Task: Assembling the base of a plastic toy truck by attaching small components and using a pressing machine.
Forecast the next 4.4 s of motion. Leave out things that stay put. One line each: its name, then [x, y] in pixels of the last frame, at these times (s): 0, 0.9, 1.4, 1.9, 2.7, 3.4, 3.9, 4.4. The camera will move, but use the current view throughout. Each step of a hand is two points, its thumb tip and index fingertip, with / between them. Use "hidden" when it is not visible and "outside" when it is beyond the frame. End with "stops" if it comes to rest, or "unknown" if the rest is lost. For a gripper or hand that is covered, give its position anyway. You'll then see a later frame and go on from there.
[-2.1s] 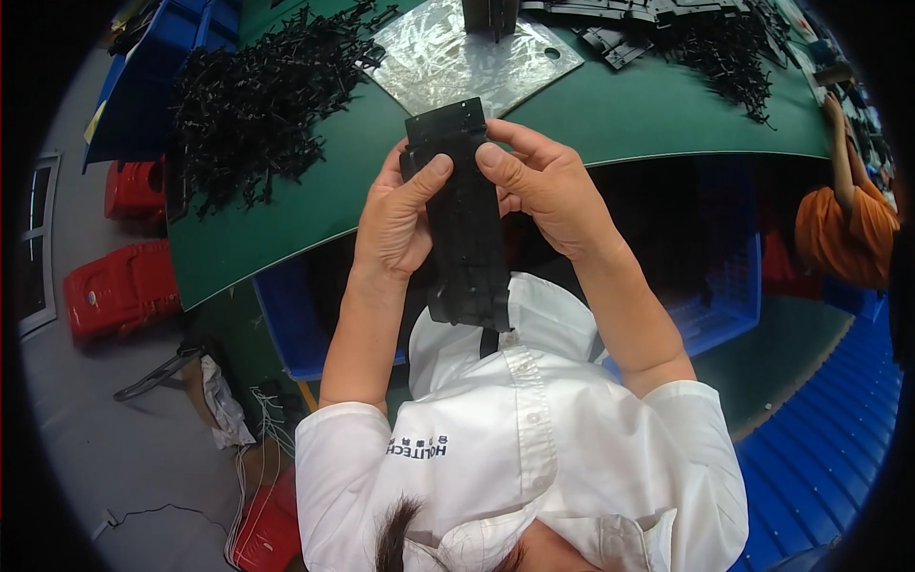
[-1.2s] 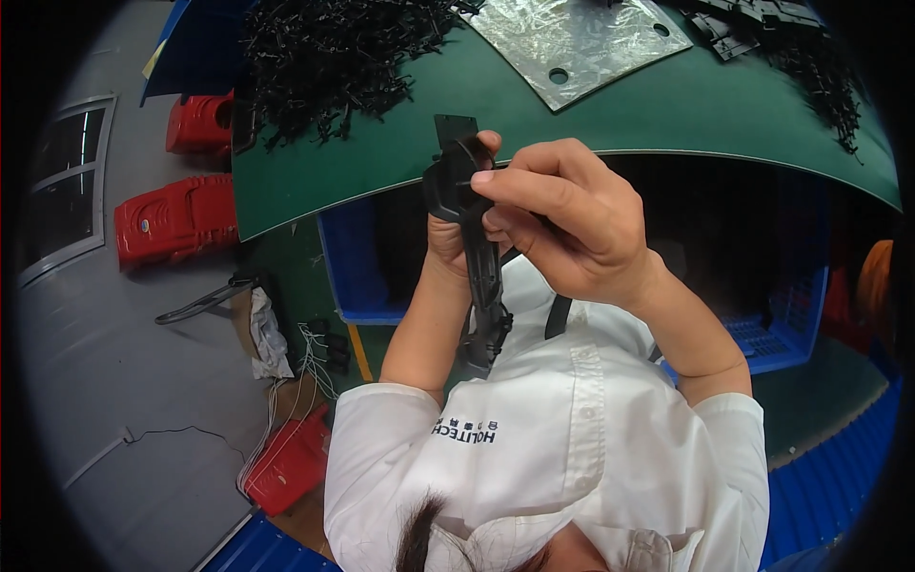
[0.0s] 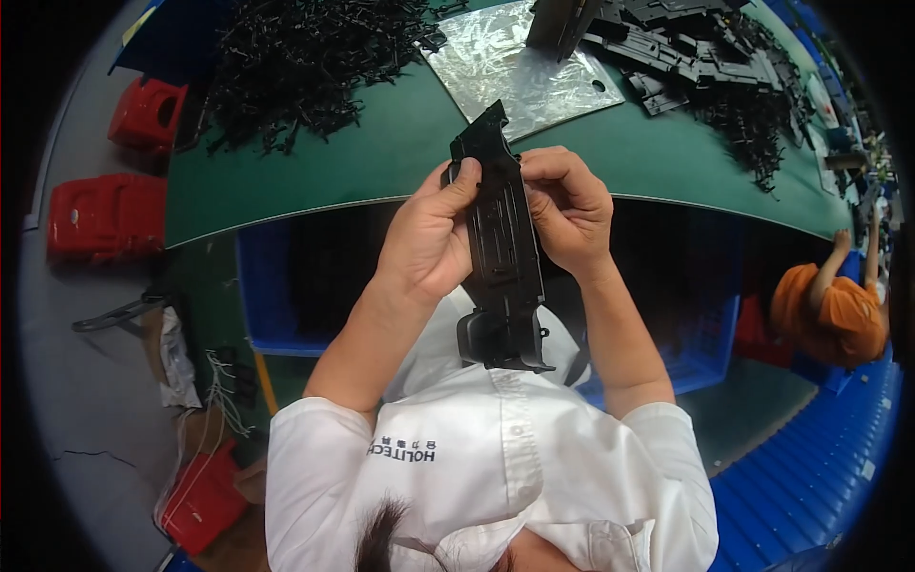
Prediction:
black plastic toy truck chassis: [499, 240] [410, 278] [401, 293] [408, 291] [402, 287] [477, 235] [512, 232] [533, 224]
left hand: [465, 159]/[486, 156] [434, 195]/[448, 203] [417, 221]/[437, 219] [424, 223]/[443, 221] [422, 219]/[445, 213] [467, 172]/[450, 153] [478, 147]/[492, 155] [513, 129]/[527, 144]
right hand: [517, 188]/[517, 174] [459, 230]/[448, 205] [456, 231]/[443, 221] [463, 235]/[456, 218] [459, 226]/[453, 214] [539, 183]/[510, 177] [569, 164]/[538, 169] [597, 154]/[563, 166]

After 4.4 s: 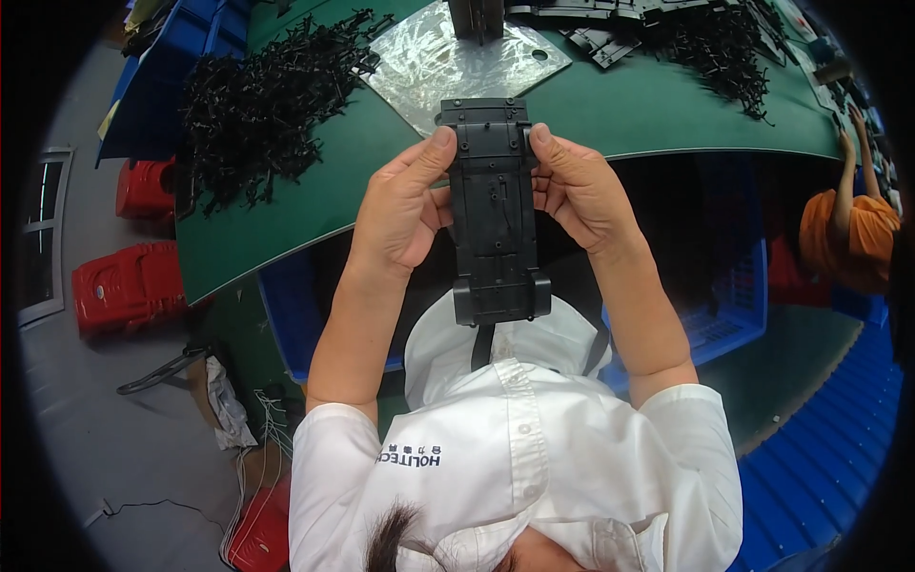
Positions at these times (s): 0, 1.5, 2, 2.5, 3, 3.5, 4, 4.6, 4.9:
black plastic toy truck chassis: [493, 214] [508, 164] [504, 161] [505, 141] [502, 125] [503, 109] [509, 100] [510, 93] [508, 88]
left hand: [442, 128]/[470, 137] [464, 76]/[491, 93] [466, 72]/[489, 86] [464, 58]/[484, 73] [462, 47]/[480, 60] [466, 34]/[487, 51] [469, 31]/[488, 45] stops
right hand: [540, 126]/[513, 148] [551, 84]/[525, 104] [550, 81]/[524, 101] [547, 67]/[525, 87] unknown

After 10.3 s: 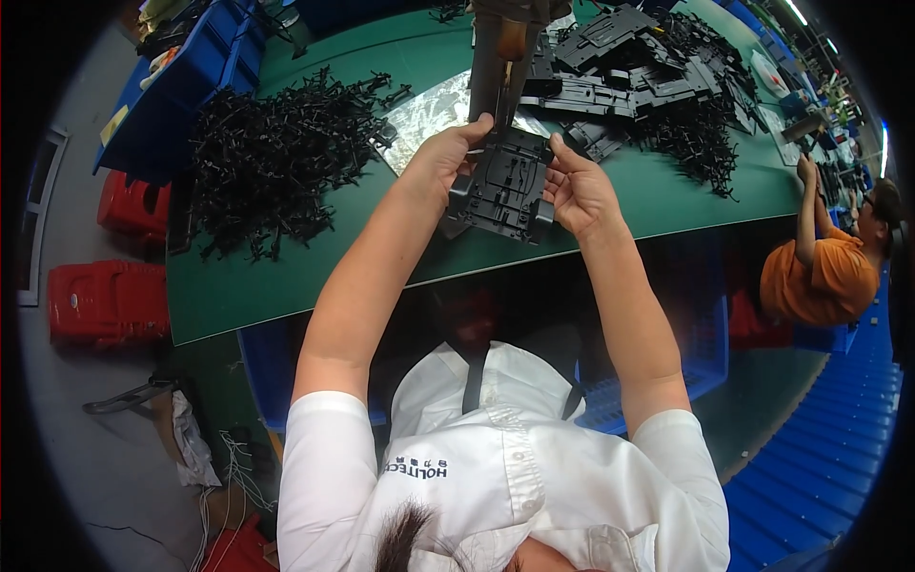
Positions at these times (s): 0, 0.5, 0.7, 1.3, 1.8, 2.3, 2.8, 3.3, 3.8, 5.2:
black plastic toy truck chassis: [506, 182] [485, 194] [482, 186] [473, 172] [470, 167] [469, 167] [469, 167] [469, 166] [471, 166] [480, 197]
left hand: [489, 118]/[502, 133] [461, 128]/[473, 143] [454, 125]/[466, 141] [448, 114]/[460, 134] [448, 112]/[465, 130] [447, 112]/[465, 130] [447, 111]/[465, 128] [447, 110]/[466, 128] [448, 112]/[465, 129] [449, 130]/[461, 141]
right hand: [556, 134]/[542, 149] [533, 139]/[516, 153] [528, 133]/[512, 147] [517, 121]/[504, 137] [516, 116]/[503, 132] unknown

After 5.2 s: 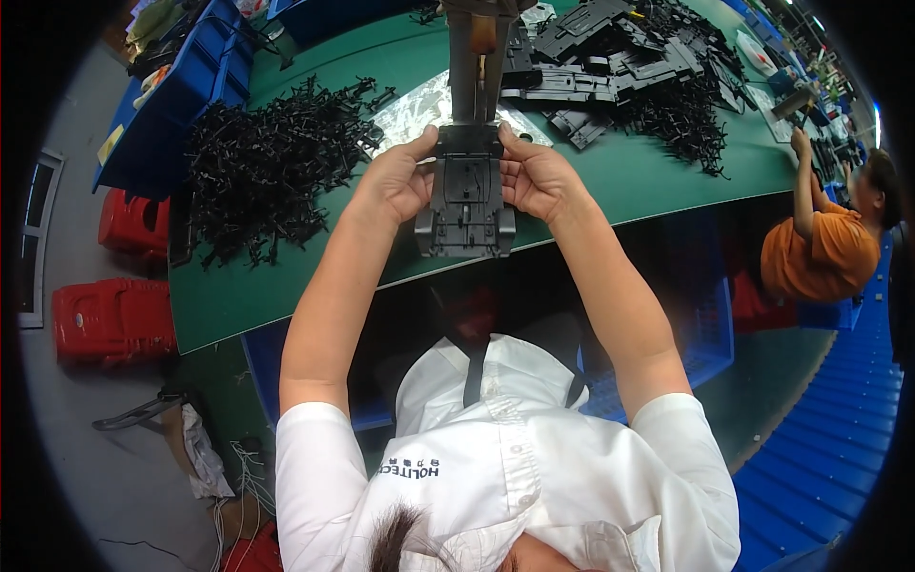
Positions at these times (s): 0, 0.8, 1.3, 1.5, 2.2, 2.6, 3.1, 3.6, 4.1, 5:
black plastic toy truck chassis: [467, 190] [450, 297] [437, 321] [418, 298] [503, 246] [504, 218] [514, 198] [499, 179] [492, 161] [481, 145]
left hand: [432, 128]/[445, 138] [388, 238]/[412, 233] [370, 285]/[383, 264] [351, 288]/[360, 261] [353, 231]/[437, 229] [416, 210]/[453, 206] [441, 199]/[468, 196] [433, 170]/[453, 175] [433, 147]/[446, 152] [429, 121]/[440, 129]
right hand: [504, 125]/[488, 142] [477, 207]/[452, 230] [453, 230]/[431, 258] [483, 221]/[429, 253] [594, 206]/[555, 208] [610, 176]/[559, 176] [538, 199]/[523, 199] [523, 180]/[513, 182] [512, 160]/[505, 165] [508, 140]/[504, 151]

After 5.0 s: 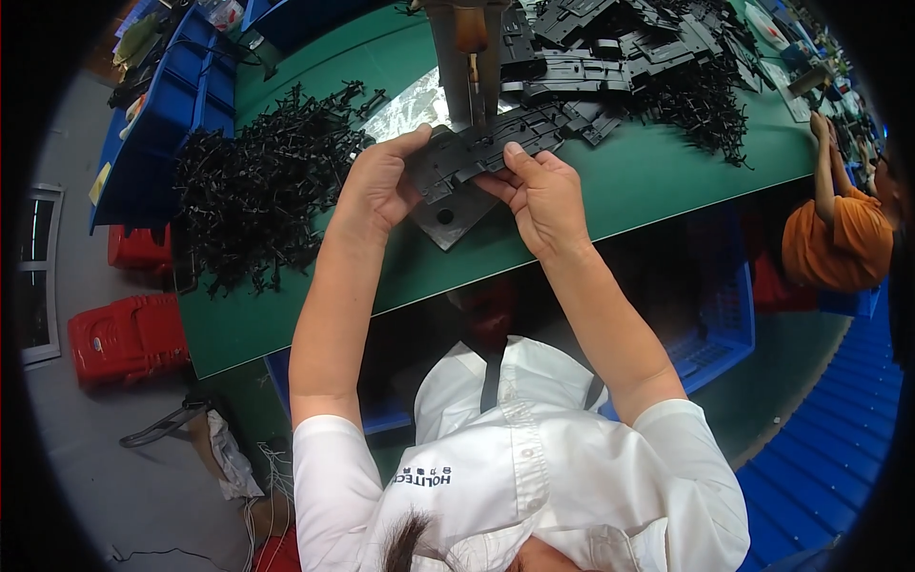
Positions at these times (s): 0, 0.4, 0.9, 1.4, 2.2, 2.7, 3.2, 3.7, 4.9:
black plastic toy truck chassis: [483, 149] [484, 145] [484, 144] [484, 144] [484, 142] [483, 141] [490, 151] [505, 190] [498, 243]
left hand: [424, 126]/[438, 132] [426, 122]/[437, 127] [427, 122]/[435, 126] [426, 121]/[437, 126] [424, 119]/[436, 126] [426, 118]/[436, 124] [432, 128]/[444, 133] [433, 172]/[450, 178] [423, 235]/[443, 238]

